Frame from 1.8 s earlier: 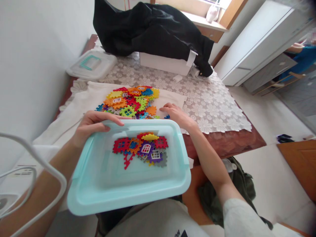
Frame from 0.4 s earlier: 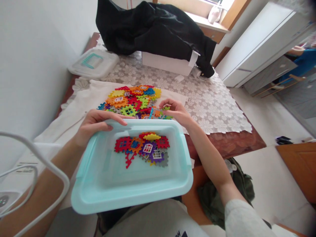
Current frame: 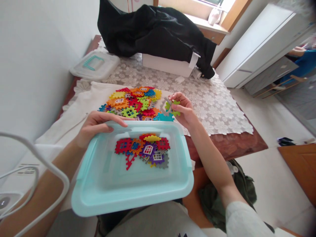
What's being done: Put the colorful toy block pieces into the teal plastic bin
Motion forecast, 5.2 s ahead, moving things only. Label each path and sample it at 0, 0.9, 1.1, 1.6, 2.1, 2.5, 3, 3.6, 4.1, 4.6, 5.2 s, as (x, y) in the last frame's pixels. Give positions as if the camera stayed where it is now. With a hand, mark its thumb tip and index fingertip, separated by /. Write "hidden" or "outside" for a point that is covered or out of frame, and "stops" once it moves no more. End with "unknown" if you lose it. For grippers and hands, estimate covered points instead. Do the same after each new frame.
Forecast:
teal plastic bin: (134, 165) (133, 167) (132, 166) (132, 166) (134, 166) (131, 166) (121, 167) (115, 172) (114, 174) (114, 174) (117, 173)
gray open frame block: (163, 105) (152, 131) (127, 147) stops
turquoise solid square block: (164, 118) (162, 139) (156, 141) stops
lime green square block: (173, 107) (165, 122) (163, 125) (175, 117) hidden hidden hidden (170, 115) (168, 112) (130, 175) (130, 175)
light blue triangle block: hidden hidden hidden (162, 118) (162, 118) (165, 119) (163, 118) (162, 115) (165, 107) (145, 143) (107, 179)
left hand: (115, 130)/(126, 127) (114, 129)/(124, 126) (114, 130)/(124, 127) (114, 130)/(124, 126) (115, 130)/(125, 126) (115, 130)/(122, 127) (108, 129)/(114, 126) (112, 132)/(104, 131) (105, 133)/(115, 130) (103, 136)/(118, 131) (106, 134)/(120, 130)
right hand: (170, 106)/(171, 100) (161, 124)/(159, 116) (162, 124)/(156, 115) (169, 114)/(165, 108) (169, 126)/(162, 115) (168, 124)/(164, 122) (164, 122)/(160, 118) (168, 118)/(168, 118) (170, 109)/(175, 110) (156, 134)/(155, 132) (151, 116)/(147, 110)

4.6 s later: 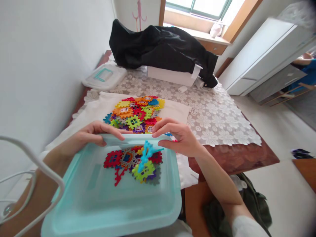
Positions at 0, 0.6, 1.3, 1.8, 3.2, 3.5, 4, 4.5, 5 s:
light blue triangle block: (148, 153) (109, 189) stops
red square block: hidden hidden (145, 117) (154, 120) (126, 168) stops
lime green window block: hidden hidden hidden hidden (159, 125) (164, 124) (156, 149) (144, 163) (144, 163)
orange block with white window: hidden hidden hidden hidden (153, 114) (153, 114) (153, 114) (153, 114) (163, 121)
left hand: (108, 145)/(122, 139) (111, 143)/(124, 139) (113, 143)/(124, 139) stops
right hand: (158, 145)/(158, 142) (154, 125)/(150, 119) (149, 127)/(146, 116) (153, 123)/(156, 120) (153, 131)/(154, 121) (157, 123)/(161, 121) (161, 138)/(159, 132) (152, 129)/(148, 119) (158, 120)/(157, 120)

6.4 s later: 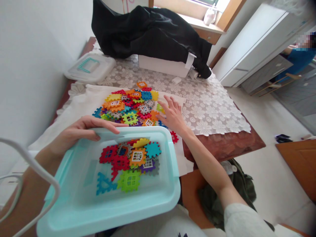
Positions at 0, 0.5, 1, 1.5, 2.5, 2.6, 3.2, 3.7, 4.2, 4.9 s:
teal plastic bin: (113, 178) (113, 178) (113, 178) (113, 178) (119, 173) (120, 172) (119, 172) (116, 178) stops
yellow window block: (163, 105) (163, 105) (147, 152) (147, 152) (147, 152) (147, 152) (147, 152) (147, 152) hidden hidden
lime green four-pane block: (160, 108) (160, 108) (158, 110) (157, 111) (130, 173) stops
blue four-pane block: hidden (163, 123) (163, 123) (163, 123) (163, 123) (163, 123) (164, 117) (152, 135) (150, 150) (150, 150)
right hand: (158, 115)/(157, 103) (157, 109)/(163, 105) (155, 112)/(145, 111) (160, 116)/(155, 115) (162, 121)/(155, 115) (164, 121)/(161, 111) (161, 121)/(160, 115) (154, 130)/(146, 118) (170, 136)/(165, 133) (165, 139)/(158, 135)

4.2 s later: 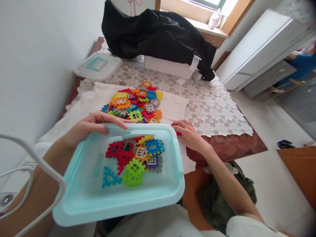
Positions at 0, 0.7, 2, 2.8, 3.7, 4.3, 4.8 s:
red four-pane block: (178, 133) hidden hidden (138, 147) stops
teal four-pane block: hidden hidden (167, 117) (154, 138) stops
right hand: (173, 135)/(168, 131) (169, 138)/(162, 133) (159, 119)/(166, 121) (155, 102)/(149, 101) (154, 114)/(151, 110) (150, 118)/(147, 109) (154, 115)/(150, 107)

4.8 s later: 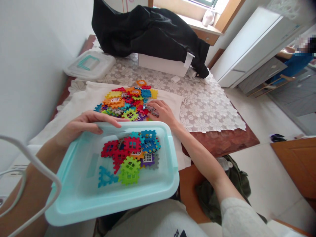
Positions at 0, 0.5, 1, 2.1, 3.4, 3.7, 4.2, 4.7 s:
orange solid square block: hidden hidden hidden (147, 146) (155, 153) stops
gray block with white window: (153, 111) (159, 112) (159, 112) (153, 133) (153, 171) stops
gray block with white window: hidden (150, 106) (150, 106) (150, 106) (151, 114) (155, 112) (153, 146) (153, 146)
left hand: (107, 131)/(118, 126) (107, 132)/(119, 127) (108, 132)/(119, 127) (107, 131)/(118, 128) (105, 132)/(118, 127) (105, 131)/(117, 127) (103, 131)/(115, 126) (99, 129)/(114, 122)
right hand: (149, 114)/(145, 106) (155, 114)/(153, 109) (156, 115)/(153, 111) (155, 147)/(137, 128) (147, 117)/(142, 112) (147, 114)/(147, 108) (152, 105)/(143, 103) (144, 119)/(143, 110)

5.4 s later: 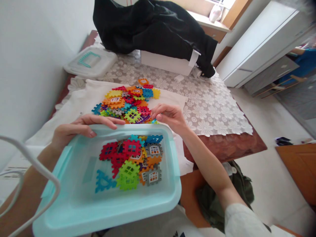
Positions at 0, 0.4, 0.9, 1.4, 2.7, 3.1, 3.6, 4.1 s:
light blue triangle block: (154, 121) (152, 129) (157, 145) stops
red block with white window: hidden hidden hidden hidden hidden (157, 111) (151, 106) (149, 108)
left hand: (97, 134)/(111, 129) (98, 132)/(112, 128) (98, 132)/(111, 127) (98, 134)/(113, 128) (98, 134)/(108, 126) (98, 133)/(97, 130) (99, 132)/(93, 131) (99, 133)/(93, 132)
right hand: (154, 120)/(153, 121) (155, 134)/(153, 131) (149, 113)/(146, 101) (148, 117)/(147, 111) (148, 121)/(144, 115) (154, 111)/(152, 113) (165, 102)/(161, 101) (151, 114)/(150, 112)

